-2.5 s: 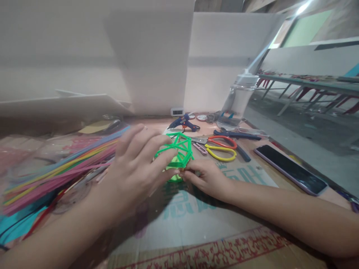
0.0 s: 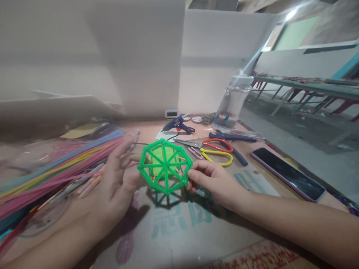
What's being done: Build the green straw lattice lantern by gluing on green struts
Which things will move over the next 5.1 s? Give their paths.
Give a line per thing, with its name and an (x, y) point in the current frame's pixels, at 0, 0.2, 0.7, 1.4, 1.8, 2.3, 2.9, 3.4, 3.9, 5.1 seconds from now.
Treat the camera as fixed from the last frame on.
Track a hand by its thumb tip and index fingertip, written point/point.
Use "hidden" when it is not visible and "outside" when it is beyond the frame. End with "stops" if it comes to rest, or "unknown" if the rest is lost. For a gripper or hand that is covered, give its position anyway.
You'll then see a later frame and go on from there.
green straw lattice lantern: (165, 166) (162, 171) (165, 168) (162, 165) (164, 166) (166, 169) (152, 166) (157, 170) (163, 173) (170, 170)
left hand: (136, 170)/(132, 141) (145, 162)/(142, 154) (153, 170)/(152, 170) (150, 167)/(149, 171) (150, 168)/(151, 170) (154, 171)/(155, 167) (140, 149)/(146, 153) (134, 139)/(151, 152) (173, 188)/(171, 164) (159, 185)/(169, 182)
right hand: (185, 172)/(190, 181) (183, 179)/(188, 187) (183, 178)/(190, 181) (191, 158)/(196, 162) (185, 167)/(189, 173) (179, 183)/(184, 182) (197, 144)/(202, 150) (186, 157)/(194, 156) (187, 158)/(194, 156) (178, 180)/(179, 181)

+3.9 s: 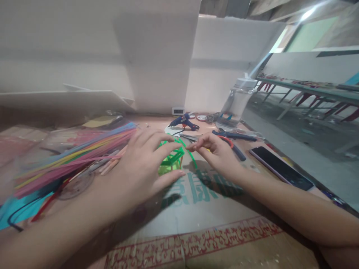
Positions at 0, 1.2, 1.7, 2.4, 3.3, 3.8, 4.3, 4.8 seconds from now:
green straw lattice lantern: (171, 158) (177, 158) (178, 158) (177, 158) (181, 158) stops
left hand: (181, 168)/(180, 150) (169, 166)/(178, 164) (171, 168)/(175, 168) (170, 165)/(174, 162) (153, 138)/(153, 142) (153, 142)/(152, 151) (160, 150)/(160, 156) (159, 153)/(164, 154)
right hand: (193, 147)/(198, 146) (183, 165)/(184, 167) (184, 165)/(185, 168) (186, 164)/(185, 167) (194, 142)/(191, 142) (204, 135)/(204, 141) (201, 159)/(197, 152) (196, 160)/(192, 158)

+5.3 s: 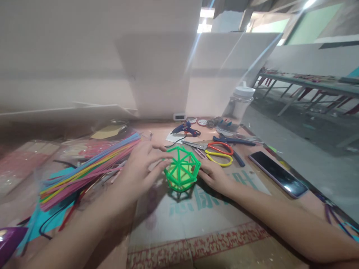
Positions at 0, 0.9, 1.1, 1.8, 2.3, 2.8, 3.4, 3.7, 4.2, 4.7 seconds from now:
green straw lattice lantern: (182, 169) (182, 169) (181, 168) (183, 174) (186, 173) (183, 161) (176, 163) stops
bundle of colored straws: (90, 170) (90, 170) (90, 170) (90, 170) (90, 170) (90, 170) (90, 170) (93, 165) (93, 152) (94, 154)
left hand: (168, 161)/(174, 158) (181, 145)/(181, 153) (169, 134)/(168, 151) (184, 156)/(182, 161) (186, 164)/(186, 165) (144, 129)/(141, 142) (125, 140)/(122, 148) (129, 155)/(123, 142) (108, 152)/(115, 132) (105, 154)/(118, 133)
right hand: (194, 170)/(194, 175) (194, 172)/(196, 178) (194, 171)/(197, 178) (195, 177)/(191, 178) (193, 179)/(190, 179) (197, 166)/(195, 171) (208, 152)/(206, 154) (203, 157)/(201, 157) (181, 152)/(178, 154) (133, 133)/(129, 135)

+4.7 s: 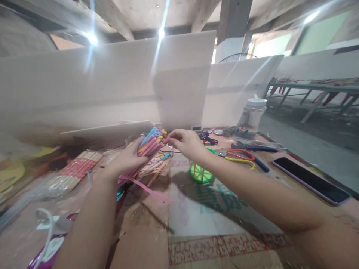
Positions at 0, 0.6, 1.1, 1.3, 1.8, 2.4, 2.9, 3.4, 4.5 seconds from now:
green straw lattice lantern: (201, 170) (201, 170) (201, 170) (201, 170) (209, 168) (208, 170) stops
bundle of colored straws: (139, 157) (141, 154) (127, 175) (129, 177) stops
long green straw: hidden (181, 132) (290, 166) (252, 176) (247, 180) (243, 178) (242, 178) (246, 178) (242, 174)
left hand: (147, 157)/(153, 141) (151, 154)/(151, 141) (162, 160)/(154, 153) (188, 163)/(182, 173) (207, 167)/(207, 175) (209, 178)/(210, 187) (210, 179)/(211, 190) (211, 182)/(212, 190) (208, 180)/(209, 190)
right hand: (168, 140)/(165, 142) (189, 123)/(194, 127) (254, 162)/(245, 156) (224, 173)/(219, 176) (219, 175)/(216, 175) (219, 179)/(217, 181) (222, 180)/(220, 182) (220, 180)/(218, 182) (226, 174)/(223, 175)

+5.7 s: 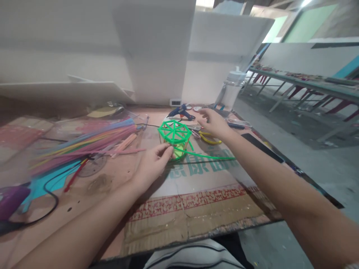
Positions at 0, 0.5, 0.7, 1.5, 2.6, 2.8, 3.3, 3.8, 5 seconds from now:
green straw lattice lantern: (175, 140) (176, 139) (176, 139) (174, 139) (174, 142) (174, 141) (167, 137) (169, 139) (172, 140)
long green straw: (206, 157) (201, 156) (201, 157) (204, 158) (204, 166) stops
blue hot glue gun: (179, 111) (180, 113) (189, 105) (200, 158) (210, 154) (209, 151) (207, 151) (196, 150) (196, 152)
left hand: (174, 148)/(174, 158) (174, 149)/(175, 159) (173, 149)/(175, 158) (173, 147)/(175, 156) (158, 142)/(161, 144) (158, 139)/(161, 131) (165, 146)/(165, 149) (168, 143)/(171, 150) (170, 145)/(173, 151)
right hand: (198, 120)/(197, 113) (181, 118)/(183, 115) (189, 112)/(191, 115) (194, 164)/(196, 156) (198, 157)/(201, 154) (199, 155)/(201, 152) (197, 156)/(199, 153) (188, 154)/(193, 153) (188, 156)/(195, 154)

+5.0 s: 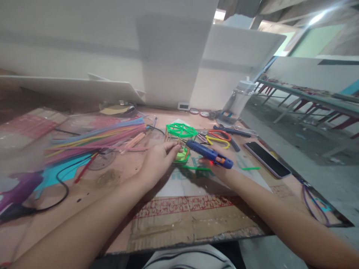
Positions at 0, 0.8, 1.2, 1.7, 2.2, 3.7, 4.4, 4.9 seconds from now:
blue hot glue gun: (209, 154) (209, 154) (210, 154) (210, 154) (211, 154) (215, 149) stops
right hand: (197, 159)/(203, 158) (198, 157)/(204, 158) (198, 157)/(204, 158) (198, 156)/(207, 160) (199, 156)/(207, 159) (205, 151)/(213, 155) stops

